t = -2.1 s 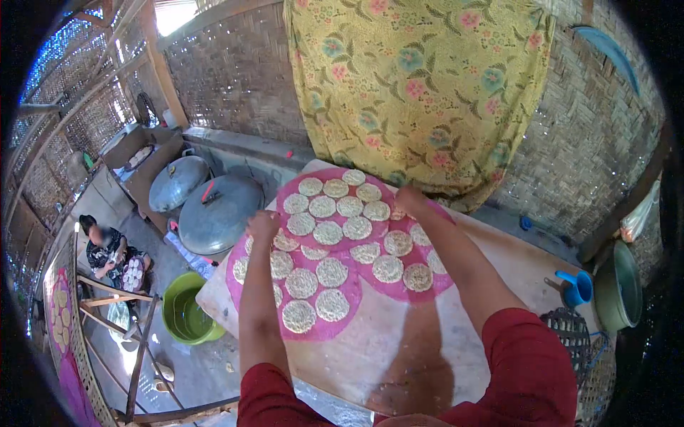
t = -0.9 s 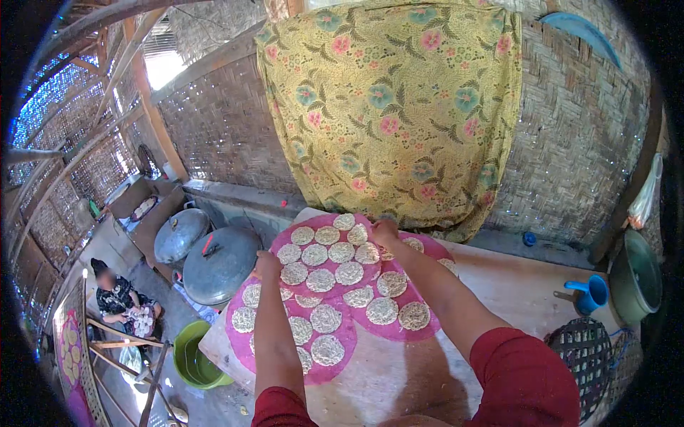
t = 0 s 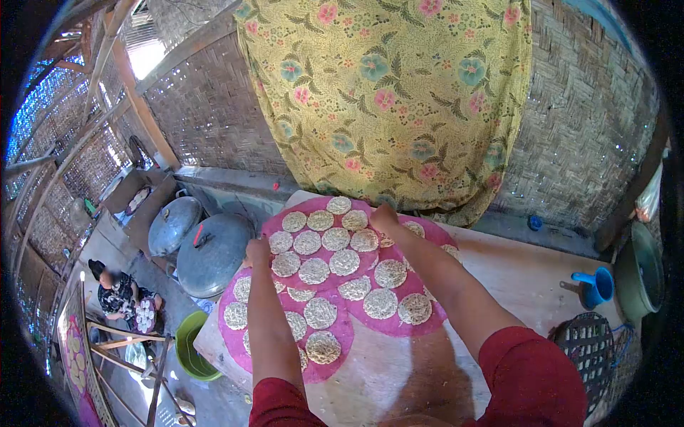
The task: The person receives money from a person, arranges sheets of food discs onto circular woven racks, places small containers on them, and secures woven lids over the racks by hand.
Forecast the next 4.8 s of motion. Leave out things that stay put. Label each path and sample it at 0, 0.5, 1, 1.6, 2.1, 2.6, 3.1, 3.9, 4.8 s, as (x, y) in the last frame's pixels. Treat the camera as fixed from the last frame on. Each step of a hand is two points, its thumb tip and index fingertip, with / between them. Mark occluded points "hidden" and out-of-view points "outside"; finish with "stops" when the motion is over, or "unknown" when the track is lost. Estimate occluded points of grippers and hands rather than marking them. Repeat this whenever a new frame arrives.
pink mesh sheet of food discs: (321, 241) (320, 224) (558, 283) (585, 374) (577, 373) stops
small round red container: hidden hidden outside outside outside outside outside (569, 425) outside
small round dark container: hidden hidden outside outside outside outside outside (574, 424) (578, 327)
small round red container: hidden hidden outside outside outside outside outside (576, 421) (580, 324)
left hand: (262, 238)/(259, 243) (268, 202)/(265, 205) (514, 240)/(511, 230) (580, 343)/(577, 341) (570, 345)/(567, 344) (567, 345)/(563, 344) (515, 344)/(517, 338) (496, 352)/(499, 348) (494, 352)/(497, 349)
right hand: (369, 213)/(375, 218) (374, 191)/(375, 190) (634, 251)/(631, 247) unknown

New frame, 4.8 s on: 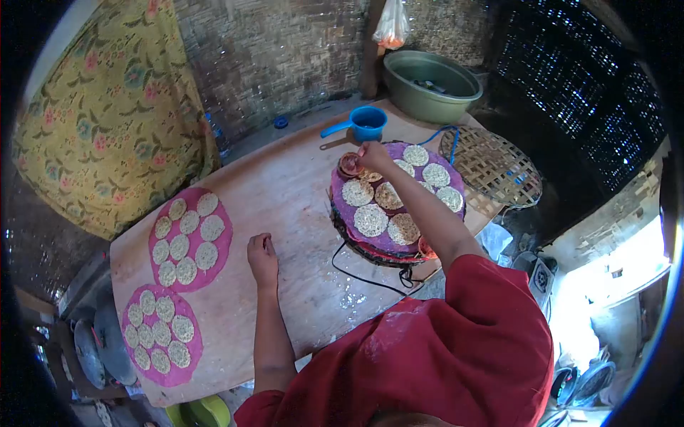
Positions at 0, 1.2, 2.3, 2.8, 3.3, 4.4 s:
light woven bamboo lid: (492, 167) (492, 167) (549, 159) (424, 185) (415, 195) (413, 194)
small round red container: (352, 163) (458, 179) (458, 178) hidden hidden hidden
left hand: (267, 240)/(268, 237) (271, 239)/(271, 236) (271, 241)/(271, 237) (269, 241)/(269, 237) (271, 242)/(271, 238) (337, 210)/(330, 202)
right hand: (361, 157)/(364, 155) (471, 170)/(472, 170) (563, 204)/(564, 202) (493, 222)/(484, 217) (482, 220)/(472, 215) (471, 225)/(464, 218)

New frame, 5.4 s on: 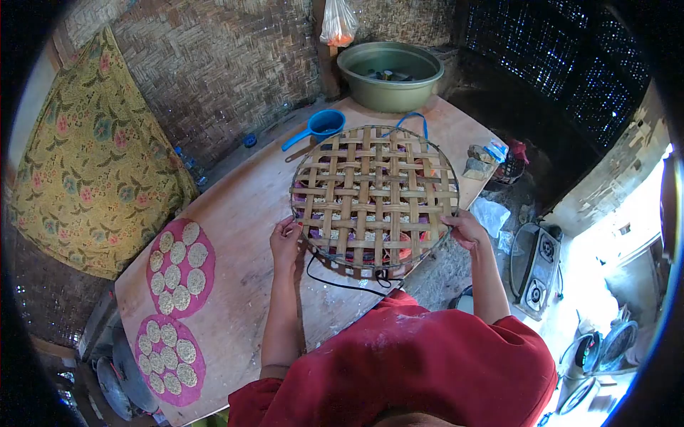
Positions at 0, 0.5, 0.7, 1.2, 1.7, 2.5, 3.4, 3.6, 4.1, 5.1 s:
pink mesh sheet of food discs: (169, 359) (169, 359) (169, 359) (169, 359) (169, 359) (171, 360) (273, 187) (352, 162) (374, 171) (371, 168)
light woven bamboo lid: (374, 195) (371, 196) (367, 197) (377, 210) stops
left hand: (300, 224)/(294, 217) (298, 222)/(292, 215) (297, 220)/(291, 214) (263, 245)/(257, 235) (166, 383)/(161, 385) (146, 385)/(148, 388) (179, 214)/(178, 212) (264, 168)/(264, 165) (304, 176)/(302, 175) (201, 244)/(194, 241)
right hand: (445, 214)/(439, 210) (460, 211)/(450, 209) (465, 222)/(462, 222) (447, 175)/(450, 175) (201, 281)/(204, 279) (179, 338)/(184, 338) (330, 122)/(327, 123) (409, 113)/(404, 114) (435, 138)/(431, 140) (404, 131)/(401, 129)

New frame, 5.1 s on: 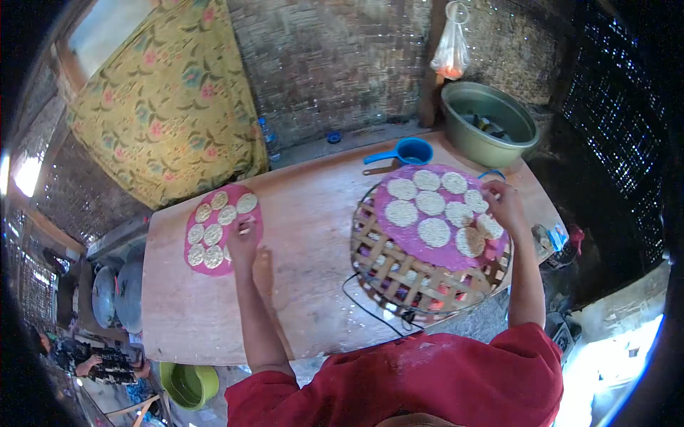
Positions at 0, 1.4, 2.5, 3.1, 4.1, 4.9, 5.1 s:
pink mesh sheet of food discs: (440, 215) (445, 193) stops
pink mesh sheet of food discs: (221, 230) (221, 230) (244, 239) (435, 247) (432, 259) stops
left hand: (255, 223)/(250, 218) (191, 207)/(191, 207) (184, 217)/(184, 218) (361, 235)/(361, 233) (387, 304)/(384, 292) (393, 317)/(392, 306) (358, 295)/(346, 277)
right hand: (485, 195)/(483, 191) (236, 252)/(239, 258) (306, 222)/(311, 220) (514, 215)/(513, 211) (510, 242)/(512, 236) (525, 257)/(525, 258) (526, 242)/(525, 244)

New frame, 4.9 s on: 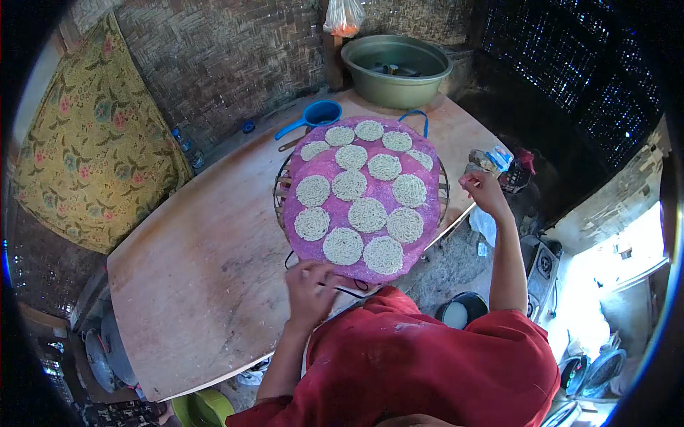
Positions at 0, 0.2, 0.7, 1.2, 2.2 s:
pink mesh sheet of food discs: (366, 136) (366, 136) (366, 136) (366, 136) (330, 137)
dark circular woven rack with cord handles: hidden hidden hidden (355, 202) (343, 214)
left hand: (333, 280)/(327, 268) (295, 268)/(278, 253) (281, 261)/(278, 258) (240, 277)/(231, 259) (228, 282)/(202, 239)
right hand: (462, 181)/(464, 182) (461, 167)/(460, 170) (431, 120)/(428, 125) (424, 70)/(420, 77) (428, 65)/(421, 68)

